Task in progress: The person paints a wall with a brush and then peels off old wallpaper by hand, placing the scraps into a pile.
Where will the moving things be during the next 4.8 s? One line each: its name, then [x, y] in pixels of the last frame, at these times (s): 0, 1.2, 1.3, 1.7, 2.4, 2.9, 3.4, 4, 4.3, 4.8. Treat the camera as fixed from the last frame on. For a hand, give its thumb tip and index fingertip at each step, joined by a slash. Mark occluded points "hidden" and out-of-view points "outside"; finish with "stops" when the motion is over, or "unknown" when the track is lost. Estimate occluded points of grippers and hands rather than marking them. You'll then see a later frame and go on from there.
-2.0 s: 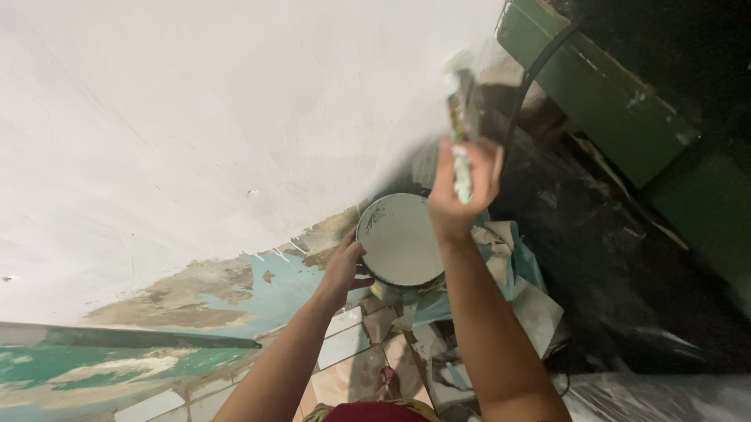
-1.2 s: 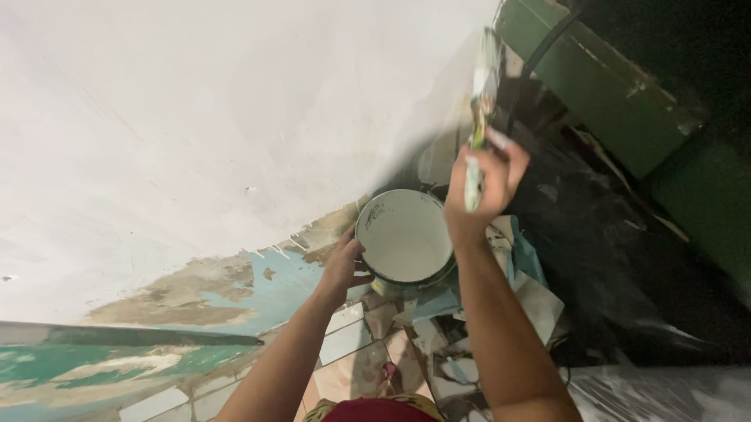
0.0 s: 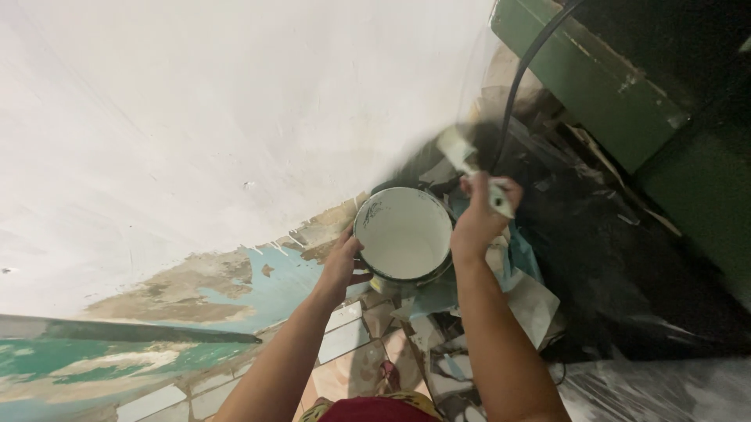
round bucket of white paint: [404, 236] [404, 235] [402, 233] [402, 237] [405, 240] [403, 239] [389, 245] [363, 257] [345, 265] [332, 275]
paint-smeared paintbrush: [474, 171] [484, 164] [484, 162] [495, 117] [502, 101] [477, 178] [455, 175] [471, 175] [392, 212] [383, 217]
left hand: [361, 245]/[360, 221] [361, 246]/[361, 222] [360, 245]/[360, 222] [360, 247]/[360, 222] [364, 250]/[361, 226] [366, 251]/[360, 230] [353, 269]/[342, 249] [321, 284]/[311, 260] [307, 293]/[299, 269] [292, 304]/[286, 278]
right hand: [468, 178]/[481, 175] [484, 169]/[490, 172] [484, 163]/[488, 167] [479, 128]/[489, 136] [484, 110]/[491, 118] [464, 180]/[470, 184] [447, 188]/[454, 188] [462, 181]/[469, 184] [391, 217]/[399, 218] [385, 222]/[394, 224]

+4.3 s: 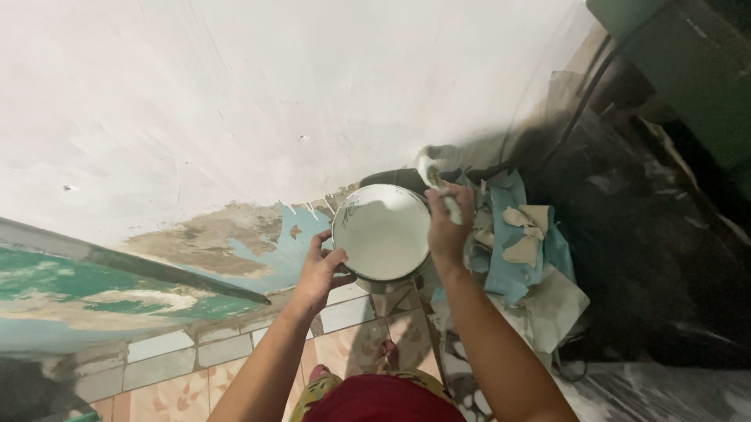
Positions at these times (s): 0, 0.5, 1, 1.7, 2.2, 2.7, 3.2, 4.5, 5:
round bucket of white paint: [383, 233] [369, 241] [370, 249] [369, 256] [374, 259] [369, 263] [367, 260] [358, 266] [358, 264]
paint-smeared paintbrush: [439, 185] [430, 188] [443, 188] [410, 200] [461, 183] [481, 182] [444, 199] [423, 208] [404, 209]
left hand: [345, 255]/[335, 233] [330, 264]/[322, 240] [329, 267]/[320, 245] [333, 274]/[324, 252] [335, 274]/[326, 253] [336, 279]/[323, 259] [336, 280]/[322, 260] [329, 288]/[314, 268] [332, 286]/[317, 268]
right hand: [438, 190]/[445, 191] [431, 193]/[441, 196] [434, 189]/[440, 190] [411, 200]/[417, 199] [457, 180]/[461, 182] [492, 184]/[497, 186] [437, 201]/[449, 200] [413, 208]/[421, 208] [394, 211]/[406, 207]

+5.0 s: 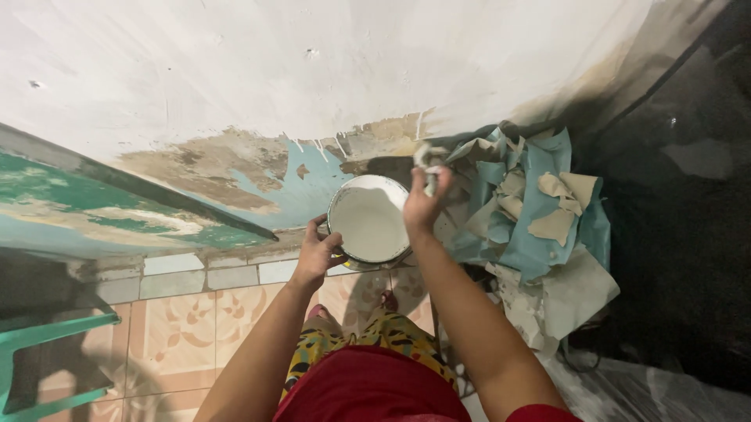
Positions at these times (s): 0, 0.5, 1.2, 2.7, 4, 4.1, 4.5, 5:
round bucket of white paint: [371, 220] [372, 222] [374, 219] [372, 216] [397, 199] stops
paint-smeared paintbrush: [428, 168] [425, 171] [463, 169] [422, 180] [574, 122] [542, 129] [568, 128] [531, 146]
left hand: [341, 238]/[328, 218] [343, 238]/[330, 218] [340, 238]/[328, 218] [341, 234]/[329, 215] [362, 212]/[349, 189] stops
right hand: [417, 168]/[431, 166] [417, 170]/[426, 170] [462, 170]/[470, 171] [413, 192]/[418, 195] [557, 129]/[569, 127] [525, 133]/[532, 133] [550, 139]/[556, 138] [527, 139]/[531, 142]

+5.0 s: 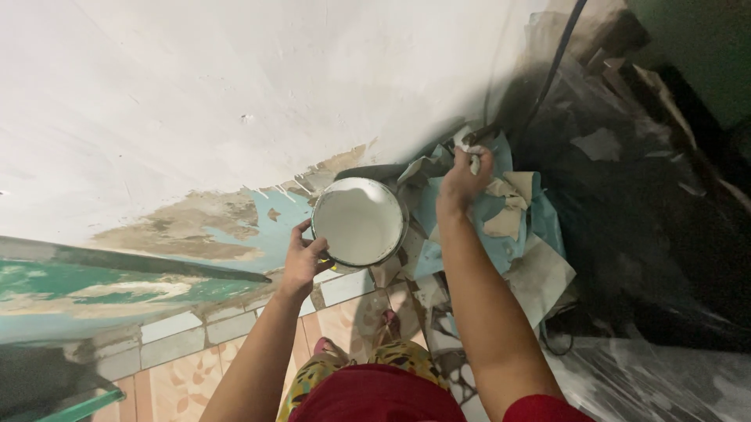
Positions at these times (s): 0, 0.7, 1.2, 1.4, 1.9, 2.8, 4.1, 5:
round bucket of white paint: [359, 223] [359, 220] [359, 224] [356, 220] [339, 225] [314, 250] [283, 253] [293, 264]
paint-smeared paintbrush: [469, 149] [463, 141] [473, 142] [429, 157] [359, 180] [349, 198] [351, 193] [263, 244]
left hand: [326, 241]/[312, 221] [326, 241]/[312, 221] [324, 242]/[311, 223] [323, 242]/[309, 222] [313, 246]/[300, 228] [286, 274]/[274, 258] [253, 280]/[245, 263] [263, 285]/[257, 268]
right hand: [464, 144]/[469, 146] [458, 142]/[460, 145] [467, 139]/[473, 139] [421, 161]/[430, 164] [347, 191]/[354, 178] [345, 221]/[349, 217] [338, 208]/[343, 212] [259, 261]/[258, 260]

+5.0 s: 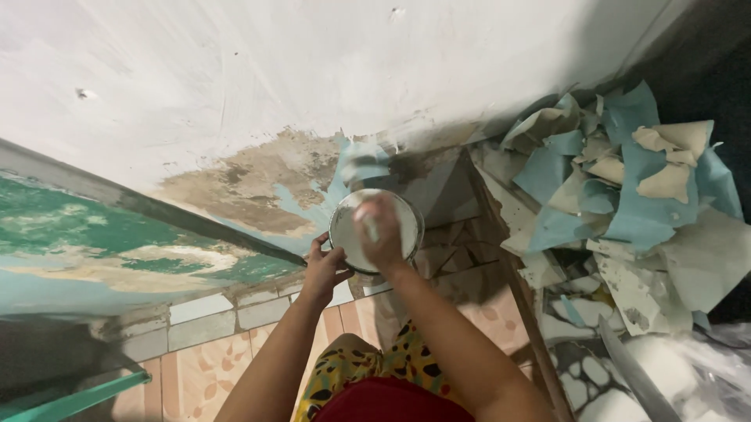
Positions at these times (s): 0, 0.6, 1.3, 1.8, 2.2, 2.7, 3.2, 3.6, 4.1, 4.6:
round bucket of white paint: [375, 232] [385, 232] [391, 230] [369, 233] [356, 231] [350, 233] [353, 232] [336, 231] [337, 230] [330, 229]
paint-smeared paintbrush: [366, 197] [410, 171] [379, 184] [443, 162] [420, 168] [362, 187] [309, 200] [364, 167] [418, 149] [326, 187]
left hand: [343, 253]/[331, 236] [356, 249]/[343, 234] [360, 249]/[348, 232] [338, 256]/[326, 240] [325, 257]/[311, 240] [323, 257]/[310, 240] [321, 256]/[308, 240] [313, 260]/[300, 243] stops
right hand: [359, 217]/[361, 216] [403, 186]/[404, 186] [376, 202]/[376, 201] [433, 171]/[439, 173] [416, 183]/[422, 186] [359, 199]/[361, 206] [319, 215]/[320, 213] [352, 182]/[356, 175] [415, 163]/[419, 159] [334, 204]/[331, 204]

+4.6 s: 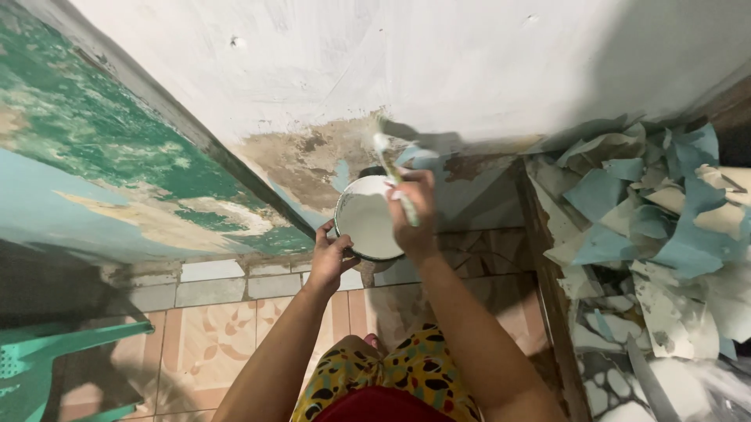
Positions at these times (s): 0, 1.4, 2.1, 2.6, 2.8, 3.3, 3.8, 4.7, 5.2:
round bucket of white paint: [373, 218] [374, 223] [334, 225] [307, 238] [299, 240] [287, 236] [291, 239] [312, 222] [295, 219]
paint-smeared paintbrush: [394, 175] [386, 173] [386, 143] [324, 168] [416, 171] [260, 182] [315, 178] [286, 172] [420, 134]
left hand: [350, 241]/[335, 223] [350, 247]/[333, 231] [314, 252]/[296, 239] [276, 265]/[261, 251] [267, 265]/[255, 250] [262, 264]/[250, 248] [266, 267]/[255, 252] [295, 245]/[279, 247] [278, 243]/[265, 247]
right hand: [398, 193]/[397, 192] [377, 191]/[380, 187] [368, 156]/[372, 150] [326, 181]/[325, 185] [402, 181]/[406, 184] [267, 203]/[264, 202] [309, 193]/[312, 180] [281, 186]/[281, 176] [404, 149]/[410, 148]

